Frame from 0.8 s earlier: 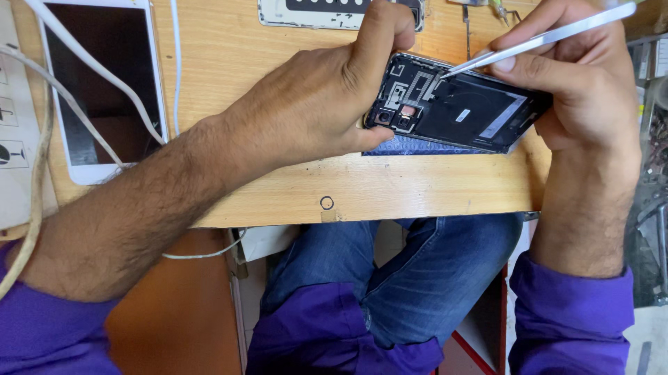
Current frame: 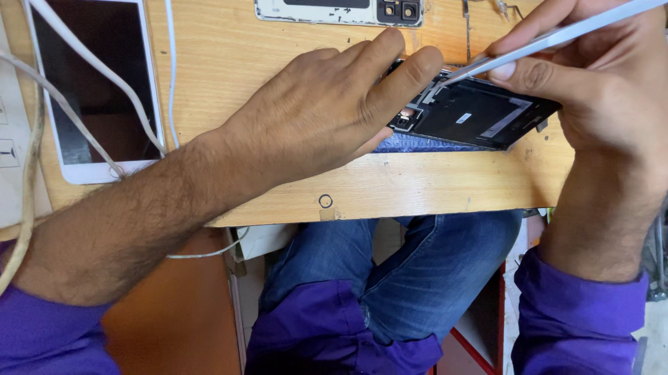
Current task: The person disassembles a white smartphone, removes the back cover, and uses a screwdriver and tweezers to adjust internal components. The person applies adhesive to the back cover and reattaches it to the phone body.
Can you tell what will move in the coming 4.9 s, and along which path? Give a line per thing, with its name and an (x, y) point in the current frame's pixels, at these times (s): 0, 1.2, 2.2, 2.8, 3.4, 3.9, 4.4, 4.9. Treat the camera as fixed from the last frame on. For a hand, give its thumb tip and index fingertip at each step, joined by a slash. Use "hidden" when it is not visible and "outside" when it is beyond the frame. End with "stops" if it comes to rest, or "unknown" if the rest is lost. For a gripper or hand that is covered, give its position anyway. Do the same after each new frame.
opened smartphone body: (468, 108) (459, 110) (452, 107) (453, 107) (448, 130) (444, 127) (446, 121) (433, 122)
metal tweezers: (553, 37) (533, 52) (466, 35) (460, 30) (561, 62) (536, 56) (503, 47) (503, 47)
yellow-green screwdriver: (500, 5) (500, 5) (500, 5) (500, 5) (500, 5) outside outside (463, 81)
left hand: (382, 124)/(422, 57) (401, 89)/(392, 75) (386, 131)/(404, 24) (387, 137)/(409, 18) (384, 163)/(391, 76) (385, 152)/(380, 67) (383, 153)/(378, 57) (376, 153)/(374, 67)
right hand: (493, 68)/(504, 50) (491, 74)/(504, 56) (475, 37)/(463, 22) (512, 33)/(492, 25) (581, 91)/(587, 83) unknown

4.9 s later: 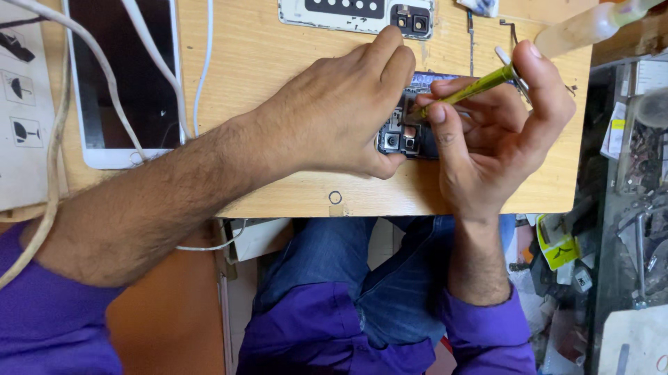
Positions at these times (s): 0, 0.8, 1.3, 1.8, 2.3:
yellow-green screwdriver: (468, 91) (448, 100) (453, 108) (452, 111) (457, 106)
right hand: (438, 107)/(518, 75) (446, 104)/(486, 75) (455, 106)/(485, 85) (447, 109)/(482, 83) (448, 104)/(495, 78)

